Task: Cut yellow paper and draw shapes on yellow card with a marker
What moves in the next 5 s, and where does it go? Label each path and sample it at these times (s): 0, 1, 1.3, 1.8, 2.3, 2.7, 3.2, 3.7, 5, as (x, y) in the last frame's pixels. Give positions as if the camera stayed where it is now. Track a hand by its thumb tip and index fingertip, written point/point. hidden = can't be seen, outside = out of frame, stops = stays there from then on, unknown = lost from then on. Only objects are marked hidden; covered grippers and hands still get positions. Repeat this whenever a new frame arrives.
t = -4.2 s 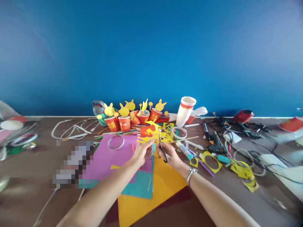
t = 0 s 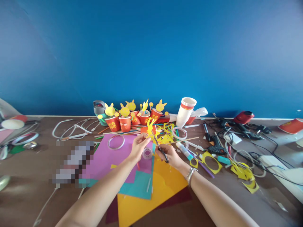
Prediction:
left hand: (151, 138)/(147, 140) (154, 140)/(153, 144) (155, 140)/(153, 142) (154, 140)/(152, 144) stops
right hand: (154, 154)/(157, 154) (154, 154)/(155, 152) (154, 154)/(154, 152) (155, 153)/(157, 154) (155, 154)/(157, 152) (155, 154)/(158, 153) (155, 153)/(158, 154) (154, 154)/(157, 154) (155, 153)/(158, 136)

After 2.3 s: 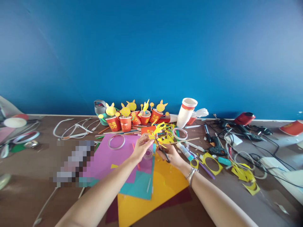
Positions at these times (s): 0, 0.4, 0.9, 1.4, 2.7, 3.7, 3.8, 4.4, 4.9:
right hand: (156, 154)/(158, 153) (156, 154)/(158, 153) (156, 154)/(159, 154) (155, 154)/(157, 154) (156, 153)/(158, 137) (156, 153)/(157, 139) stops

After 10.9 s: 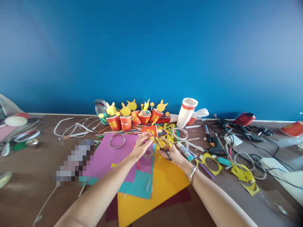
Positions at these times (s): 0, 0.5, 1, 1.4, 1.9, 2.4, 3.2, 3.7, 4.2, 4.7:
black-handled scissors: (161, 148) (162, 148) (165, 144) (169, 144) (167, 147) (160, 149) stops
left hand: (153, 139)/(151, 144) (152, 139)/(151, 143) (151, 138)/(152, 141) (155, 142)/(155, 147) (156, 142)/(154, 143) (153, 141)/(150, 142) (155, 142)/(151, 142) (155, 144)/(152, 144) stops
right hand: (157, 153)/(157, 140) (157, 153)/(156, 141) (160, 148)/(160, 137) (161, 145)/(164, 136) (159, 147)/(160, 141) (155, 156)/(155, 153) stops

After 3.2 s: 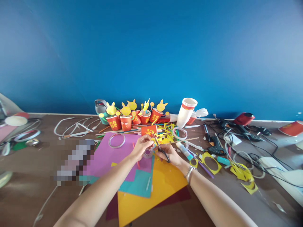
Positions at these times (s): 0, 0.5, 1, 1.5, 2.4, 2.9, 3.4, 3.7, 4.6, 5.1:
black-handled scissors: (160, 149) (160, 149) (160, 149) (161, 150) (167, 146) (168, 146) (167, 146) (163, 146) (161, 149) (161, 150)
left hand: (155, 141)/(151, 142) (155, 143)/(152, 144) (155, 144)/(151, 145) (155, 144)/(151, 145) (159, 146)/(157, 144) (160, 144)/(156, 146) (159, 143)/(155, 145) (155, 141)/(153, 143) stops
right hand: (155, 156)/(155, 152) (157, 156)/(155, 152) (157, 156)/(155, 153) (156, 157)/(154, 154) (160, 146)/(161, 140) (160, 147)/(161, 141) (159, 147)/(160, 141) (156, 151)/(157, 147) (156, 154)/(155, 152) (156, 155)/(157, 154)

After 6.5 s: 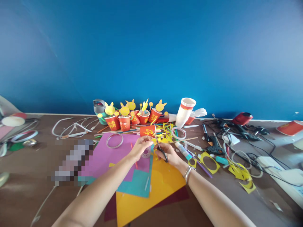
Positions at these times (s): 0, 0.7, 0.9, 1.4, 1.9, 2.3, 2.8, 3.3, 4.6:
black-handled scissors: (159, 148) (159, 148) (160, 148) (161, 143) (158, 146) (159, 146) (168, 141) (165, 146) (159, 149)
left hand: (154, 142)/(150, 143) (154, 142)/(150, 144) (153, 142)/(150, 144) (153, 147)/(153, 149) (152, 146)/(155, 147) (152, 146)/(153, 149) (155, 147)/(155, 146) (155, 145)/(155, 147) (153, 142)/(150, 143)
right hand: (154, 154)/(155, 151) (155, 154)/(155, 152) (155, 153)/(157, 153) (164, 148)/(160, 142) (162, 153)/(158, 145) (163, 150)/(159, 143) (161, 142)/(164, 138) (158, 147)/(160, 142) (154, 154)/(154, 152)

